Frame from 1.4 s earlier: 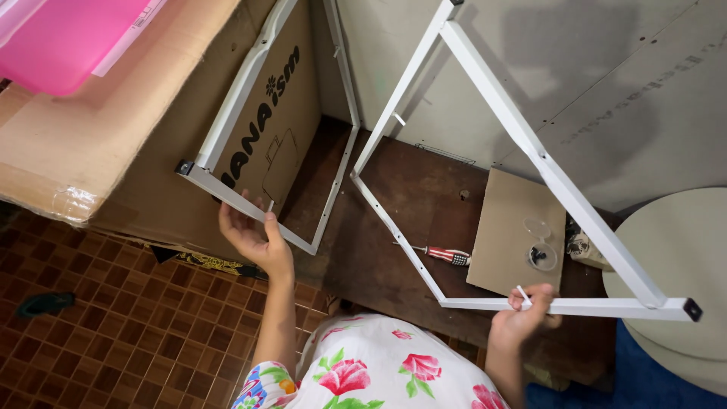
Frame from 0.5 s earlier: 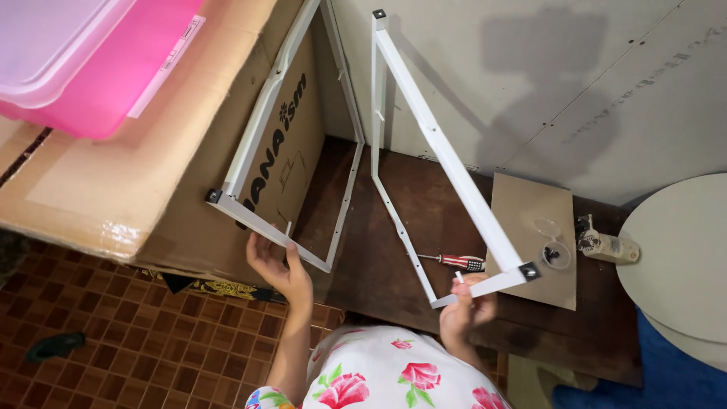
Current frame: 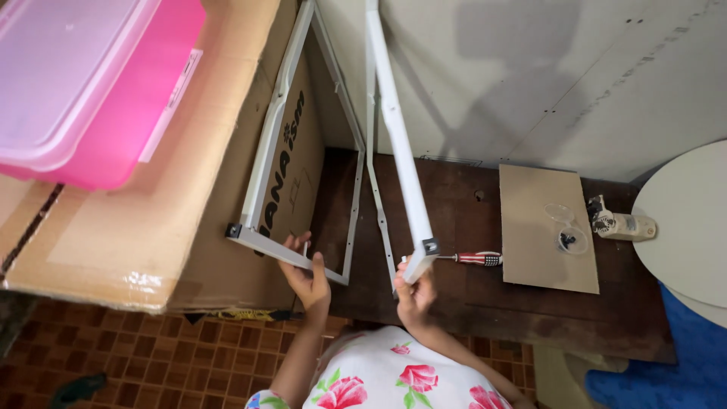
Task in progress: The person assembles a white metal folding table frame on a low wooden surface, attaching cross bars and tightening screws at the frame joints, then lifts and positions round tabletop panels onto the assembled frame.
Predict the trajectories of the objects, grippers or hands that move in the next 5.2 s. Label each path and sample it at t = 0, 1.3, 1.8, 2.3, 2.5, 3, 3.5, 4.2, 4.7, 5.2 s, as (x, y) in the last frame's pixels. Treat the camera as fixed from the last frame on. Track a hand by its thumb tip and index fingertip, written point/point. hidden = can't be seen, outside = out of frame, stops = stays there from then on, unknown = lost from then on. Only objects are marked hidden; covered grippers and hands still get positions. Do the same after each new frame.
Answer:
white rectangular metal frame: (394, 165) (323, 154) stops
screwdriver with flag-patterned handle: (469, 258) (469, 258) (469, 258) (453, 245) (463, 246) (571, 290) (567, 277) (593, 279) stops
smaller round cream tabletop panel: (691, 225) (691, 225) (691, 225) (691, 225) (691, 225) (691, 225) (691, 225) (697, 231) (672, 234) (664, 244)
left hand: (316, 254)/(289, 238) (316, 254)/(271, 239) (314, 246)/(251, 251) (373, 254)/(335, 260) (405, 243)/(383, 233) (473, 263)/(473, 239) (493, 270)/(492, 247) (492, 262)/(494, 241) (492, 258)/(495, 243) (499, 260)/(501, 248)
right hand: (397, 278)/(402, 270) (316, 270)/(314, 251) (406, 243)/(408, 225) (441, 254)/(438, 244) (451, 260)/(450, 247) (555, 293)/(565, 284) (552, 282)/(560, 274) outside (692, 267)/(714, 272) (679, 287)/(686, 292)

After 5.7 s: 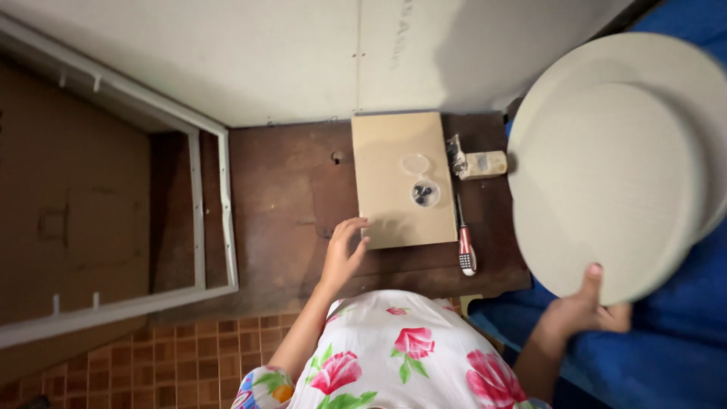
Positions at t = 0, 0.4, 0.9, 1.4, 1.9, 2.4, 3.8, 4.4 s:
smaller round cream tabletop panel: (605, 193) (585, 192) (354, 200) (278, 208) (283, 200) (282, 206) (297, 194) (292, 193)
left hand: (366, 239)/(368, 224) (354, 236)/(351, 216) (235, 220)/(251, 204) (207, 222)/(200, 215) (212, 207)/(210, 200) (211, 209)/(207, 203) (245, 177)/(232, 168) (285, 220)/(270, 199)
right hand: (594, 267)/(601, 265) (614, 302)/(640, 277) (431, 239)/(429, 219) (358, 200)/(348, 199) (359, 201)/(366, 189) (360, 216)/(364, 205) (357, 244)/(378, 221) (354, 249)/(373, 218)

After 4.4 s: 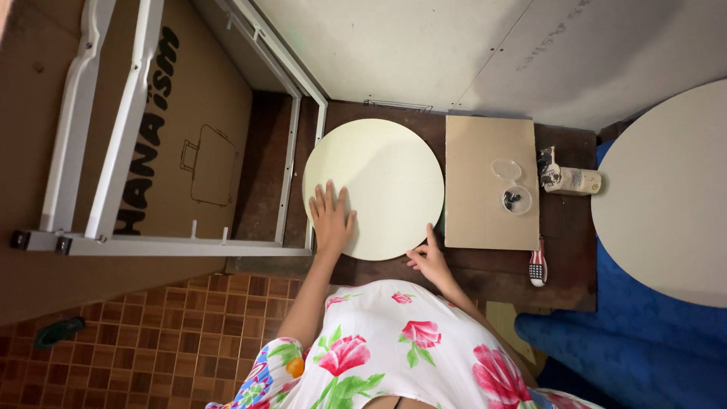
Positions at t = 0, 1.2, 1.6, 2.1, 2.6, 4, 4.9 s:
smaller round cream tabletop panel: (374, 189) (328, 185) stops
larger round cream tabletop panel: (679, 195) (707, 211) (720, 214) (713, 202) (686, 216) (418, 188) (400, 190)
left hand: (353, 212)/(342, 188) (413, 234)/(415, 212) (412, 238)/(414, 219) (418, 244)/(425, 229) (400, 239)/(407, 231) (306, 212)/(319, 210) (319, 183)/(326, 191)
right hand: (410, 252)/(433, 225) (716, 301)/outside outside outside (679, 285)/(690, 297) (507, 248)/(516, 235) (469, 217)/(480, 209)

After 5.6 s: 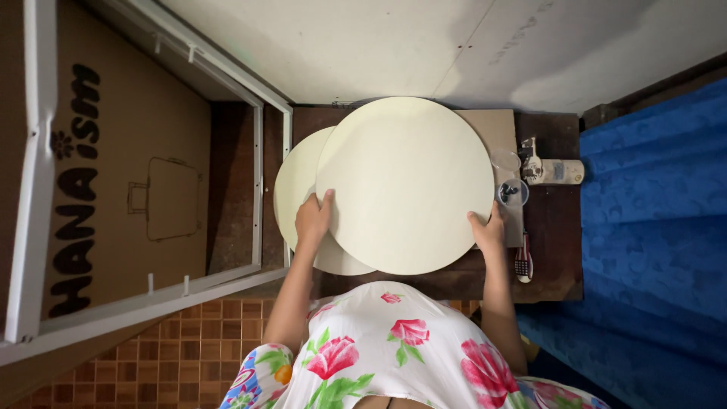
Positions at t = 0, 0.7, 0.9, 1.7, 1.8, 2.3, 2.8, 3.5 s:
left hand: (329, 192)/(322, 203) (328, 186)/(320, 204) (329, 189)/(320, 202) (344, 245)/(326, 218) (344, 245)/(327, 219) (343, 249)/(324, 220) (339, 250)/(321, 222) (338, 217)/(312, 192)
right hand: (469, 214)/(491, 198) (467, 202)/(495, 202) (468, 197)/(496, 199) (431, 241)/(449, 220) (428, 241)/(447, 220) (427, 238)/(447, 219) (425, 238)/(445, 219) (444, 231)/(457, 214)

